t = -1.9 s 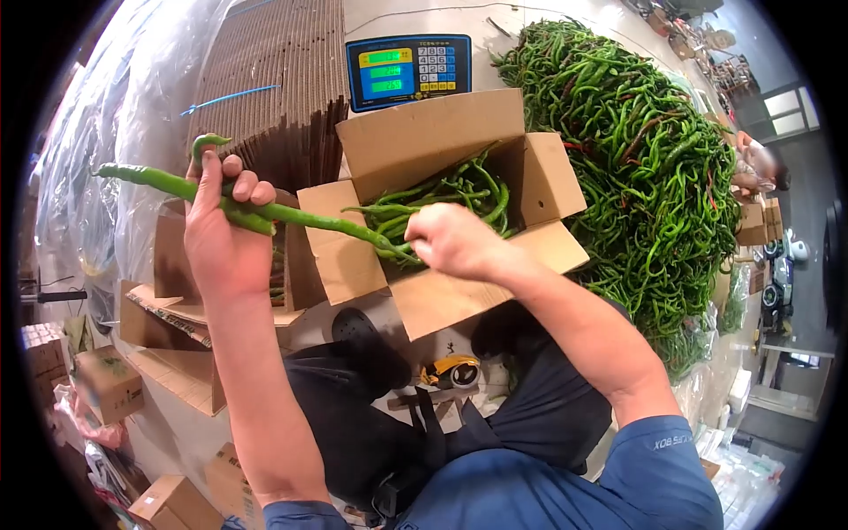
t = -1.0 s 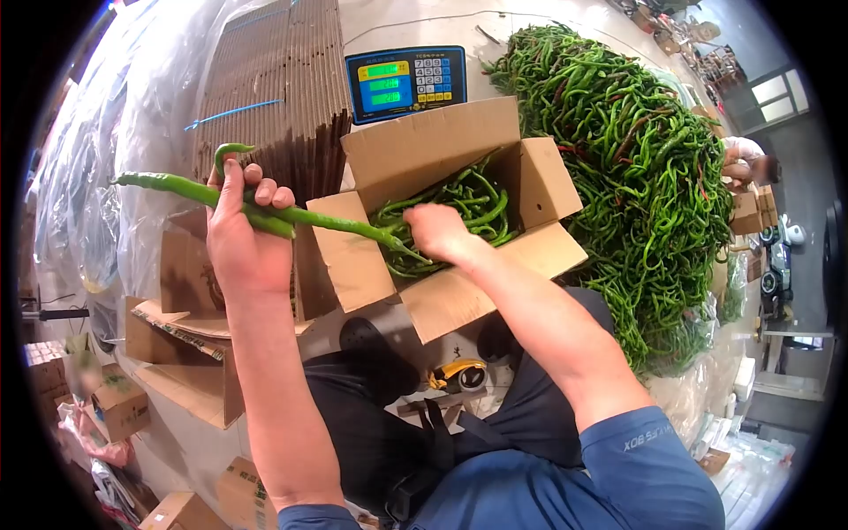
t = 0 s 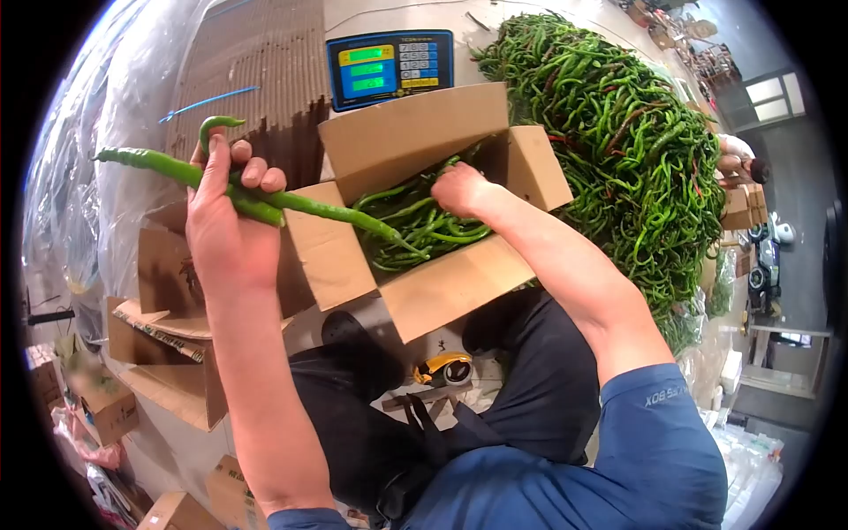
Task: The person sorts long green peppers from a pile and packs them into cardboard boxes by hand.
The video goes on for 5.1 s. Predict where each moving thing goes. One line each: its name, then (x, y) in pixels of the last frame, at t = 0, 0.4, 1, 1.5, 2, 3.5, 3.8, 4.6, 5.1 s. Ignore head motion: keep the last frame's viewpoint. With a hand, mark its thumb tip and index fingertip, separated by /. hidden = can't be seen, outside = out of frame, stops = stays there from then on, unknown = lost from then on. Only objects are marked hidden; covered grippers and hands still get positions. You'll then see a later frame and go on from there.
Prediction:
pair of long green peppers: (245, 195) (323, 176) (584, 169) (656, 227) (675, 378) (649, 437) hidden hidden hidden
thin brownish-green pepper: hidden hidden hidden hidden hidden hidden hidden (598, 402) (625, 449)
left hand: (214, 141)/(224, 133) (312, 120)/(320, 108) (586, 181)/(563, 151) (644, 302)/(645, 244) (584, 312)/(586, 285) (608, 294)/(603, 284) (596, 290)/(591, 281) stops
right hand: (447, 199)/(444, 200) (515, 154)/(505, 148) (616, 193)/(600, 187) (653, 262)/(648, 248) (667, 391)/(666, 391) (662, 440)/(659, 440) (633, 484)/(627, 483) (592, 411)/(592, 417) (627, 446)/(620, 450)

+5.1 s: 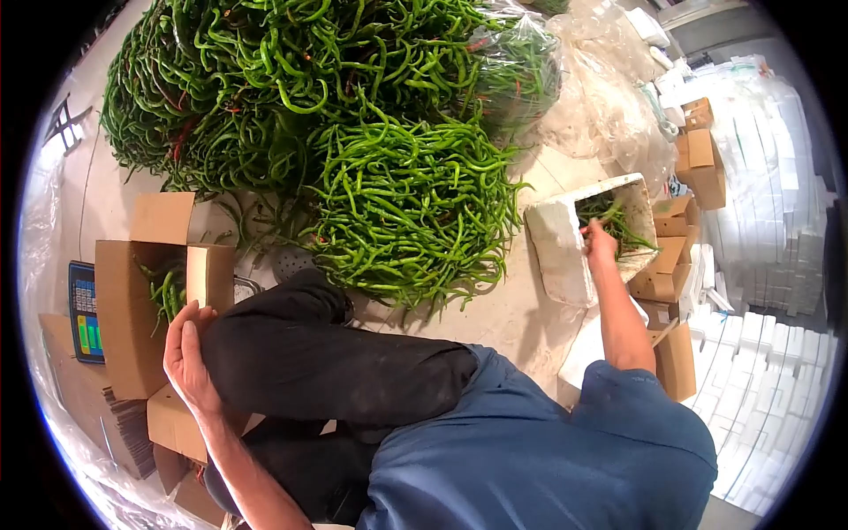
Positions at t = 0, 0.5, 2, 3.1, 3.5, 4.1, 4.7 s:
hooked green pepper: hidden hidden (441, 201) (544, 166) hidden hidden hidden
long reddish-brown pepper: (443, 231) (443, 231) (443, 231) (443, 231) (443, 231) (443, 231) (467, 209)
right hand: (591, 220)/(587, 233) (445, 225)/(444, 222) (439, 208)/(443, 200) (570, 186)/(562, 191) (527, 232)/(527, 228) (480, 227)/(480, 225) (468, 223)/(466, 225)

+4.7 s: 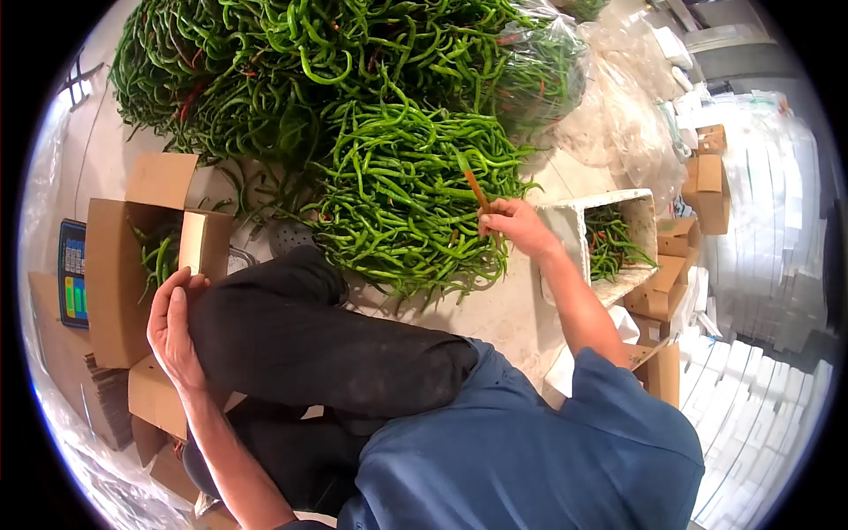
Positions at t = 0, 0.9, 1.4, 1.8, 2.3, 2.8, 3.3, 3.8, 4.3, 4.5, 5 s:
long reddish-brown pepper: (482, 203) (456, 265) (451, 259) (445, 265) (461, 279) (446, 283) (397, 280) (419, 278) (421, 230) (420, 237) (437, 245)
left hand: (174, 290)/(186, 269) (168, 317)/(178, 297) (167, 323)/(177, 302) (169, 323)/(177, 302) (166, 323)/(174, 303) (169, 322)/(177, 301) (167, 325)/(176, 304) (168, 331)/(176, 310) unknown
right hand: (482, 218)/(479, 219) (444, 269)/(443, 269) (442, 250)/(443, 254) (434, 244)/(438, 250) (453, 284)/(457, 283) (450, 297)/(458, 293) (403, 284)/(410, 277) (427, 276)/(424, 267) (429, 234)/(429, 226) (431, 239)/(426, 231) (449, 255)/(443, 247)

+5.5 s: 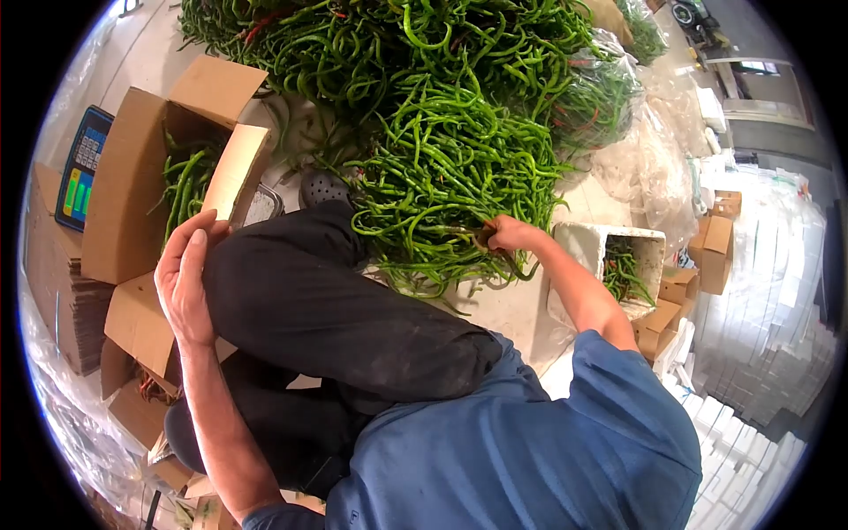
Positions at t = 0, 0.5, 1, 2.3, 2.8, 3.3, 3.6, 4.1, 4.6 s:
long reddish-brown pepper: (490, 232) (567, 249) (668, 311) (141, 269) (148, 297) (132, 320) (92, 366) (106, 464) (148, 407)
curved green pepper: (488, 240) (578, 199) hidden (118, 241) (146, 241) (113, 305) (81, 362) (108, 479) (143, 410)
left hand: (194, 231)/(210, 212) (198, 227)/(214, 208) (201, 222)/(218, 204) (119, 320)/(116, 260) (126, 331)/(123, 277) (108, 329)/(113, 292) (78, 377)/(76, 355) (113, 489)/(113, 486) (138, 422)/(142, 418)
right hand: (491, 245)/(488, 243) (572, 227)/(561, 213) (671, 300)/(671, 299) (147, 128)/(127, 169) (181, 161)/(164, 199) (128, 223)/(126, 239) (86, 346)/(86, 308) (154, 320)/(147, 300) (146, 324)/(139, 304)

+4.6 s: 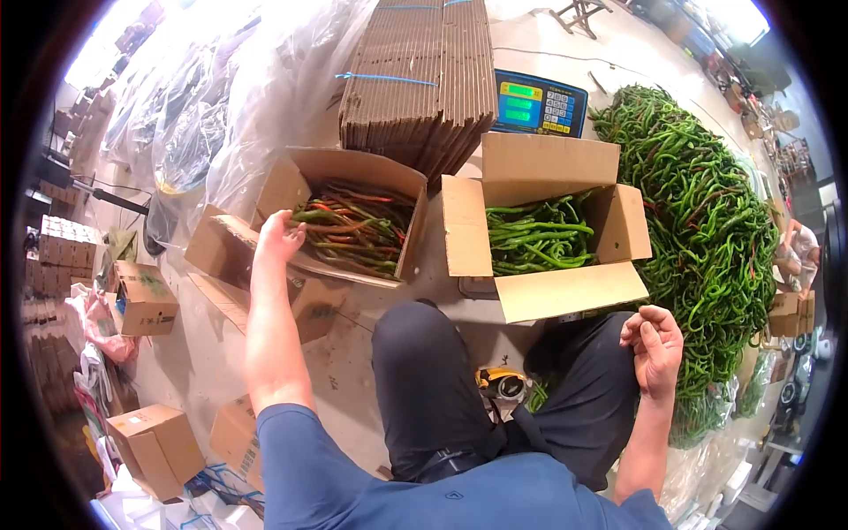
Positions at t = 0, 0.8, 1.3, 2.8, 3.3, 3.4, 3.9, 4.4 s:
bunch of long green peppers: hidden hidden hidden hidden (659, 349) (659, 349) (669, 366) (703, 404)
left hand: (286, 209)/(292, 214) (318, 215)/(321, 222) (342, 180)/(327, 172) (637, 324)/(639, 315) (633, 322)/(640, 314) (634, 322)/(642, 314) (641, 322)/(647, 316) (645, 320)/(641, 319)
right hand: (647, 324)/(643, 308) (624, 424)/(628, 421) (642, 371)/(658, 358) (649, 370)/(673, 345) (650, 366)/(662, 338) (651, 367)/(663, 339) (665, 382)/(674, 370) (707, 405)/(711, 400)

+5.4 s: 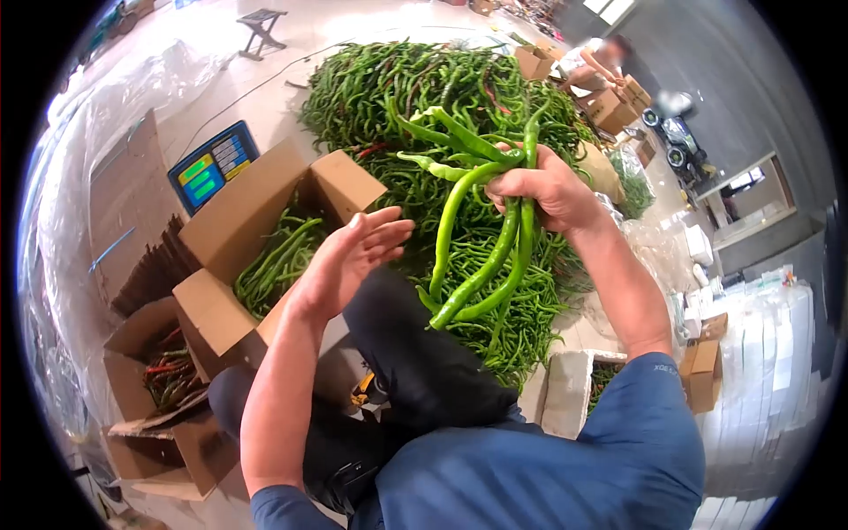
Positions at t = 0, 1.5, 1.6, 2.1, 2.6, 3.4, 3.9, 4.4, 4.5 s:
bunch of long green peppers: (488, 201) (380, 295) (383, 298) (383, 306) (388, 314) (395, 315) (399, 325) (399, 314) (400, 314)
left hand: (358, 214)/(399, 211) (408, 318)/(418, 290) (413, 322)/(421, 299) (418, 332)/(426, 294) (424, 338)/(430, 281) (434, 341)/(437, 295) (411, 314)/(436, 307) (420, 320)/(424, 299) (420, 318)/(425, 298)
right hand: (501, 184)/(488, 170) (399, 289)/(369, 258) (405, 293)/(372, 269) (495, 212)/(416, 200) (389, 247)/(397, 255) (396, 235)/(391, 227) (424, 162)/(422, 175) (550, 159)/(535, 157) (541, 181)/(525, 177)

